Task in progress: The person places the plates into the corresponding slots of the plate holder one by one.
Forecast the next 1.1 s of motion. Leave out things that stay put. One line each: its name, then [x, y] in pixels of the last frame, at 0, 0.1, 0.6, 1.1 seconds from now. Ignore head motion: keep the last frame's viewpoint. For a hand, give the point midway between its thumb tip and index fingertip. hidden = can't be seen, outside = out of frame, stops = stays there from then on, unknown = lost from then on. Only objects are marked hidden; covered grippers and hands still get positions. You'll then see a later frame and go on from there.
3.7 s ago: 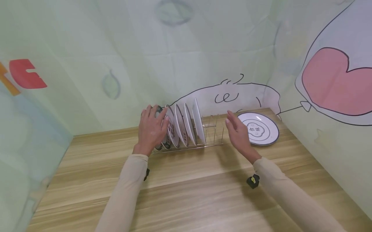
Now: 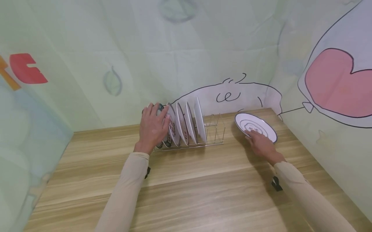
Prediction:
white plate with dark rim and Chinese characters: [256, 128] [256, 127] [247, 119] [245, 122]
right hand: [238, 133] [238, 133] [240, 125] [241, 121]

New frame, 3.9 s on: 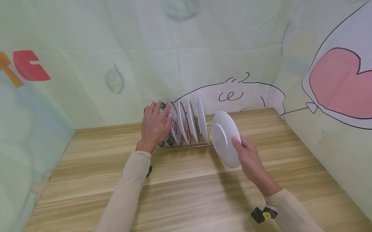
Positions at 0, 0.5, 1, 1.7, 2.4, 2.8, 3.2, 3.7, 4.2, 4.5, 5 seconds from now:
white plate with dark rim and Chinese characters: [226, 139] [223, 131] [219, 123] [215, 119] stops
right hand: [224, 136] [221, 127] [215, 120] [209, 116] [204, 120] [203, 122] [202, 120] [215, 108] [211, 113] stops

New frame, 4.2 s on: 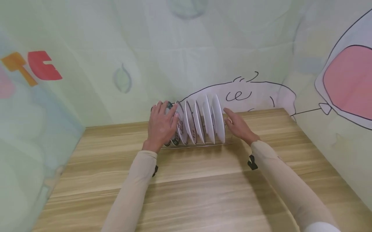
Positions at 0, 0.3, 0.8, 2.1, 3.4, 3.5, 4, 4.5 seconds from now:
white plate with dark rim and Chinese characters: [219, 119] [219, 119] [219, 119] [227, 120] [225, 134] [225, 134] [223, 137] [223, 138]
wire plate rack with patterned plates: [196, 130] [196, 130] [196, 130] [203, 130] [200, 136] stops
left hand: [170, 109] [171, 109] [171, 109] [179, 107] [178, 104] unknown
right hand: [217, 113] [219, 113] [220, 113] [227, 115] [229, 137] [228, 138] [227, 142] [223, 140]

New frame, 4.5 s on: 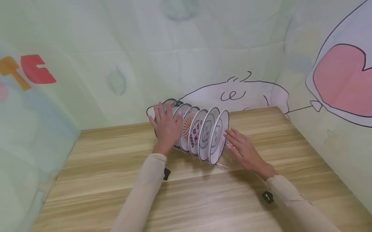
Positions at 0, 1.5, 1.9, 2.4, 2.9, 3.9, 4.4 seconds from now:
white plate with dark rim and Chinese characters: [219, 137] [214, 141] [211, 142] [207, 144] [208, 144] [206, 145] [201, 147]
right hand: [219, 140] [212, 151] [208, 155] [205, 157] [205, 154] [203, 160] [198, 164]

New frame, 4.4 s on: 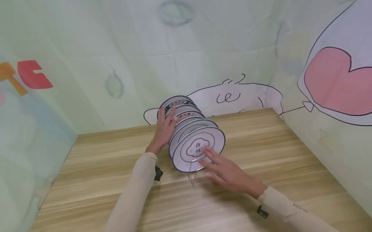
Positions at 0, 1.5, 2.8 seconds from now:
white plate with dark rim and Chinese characters: [198, 149] [192, 148] [190, 146]

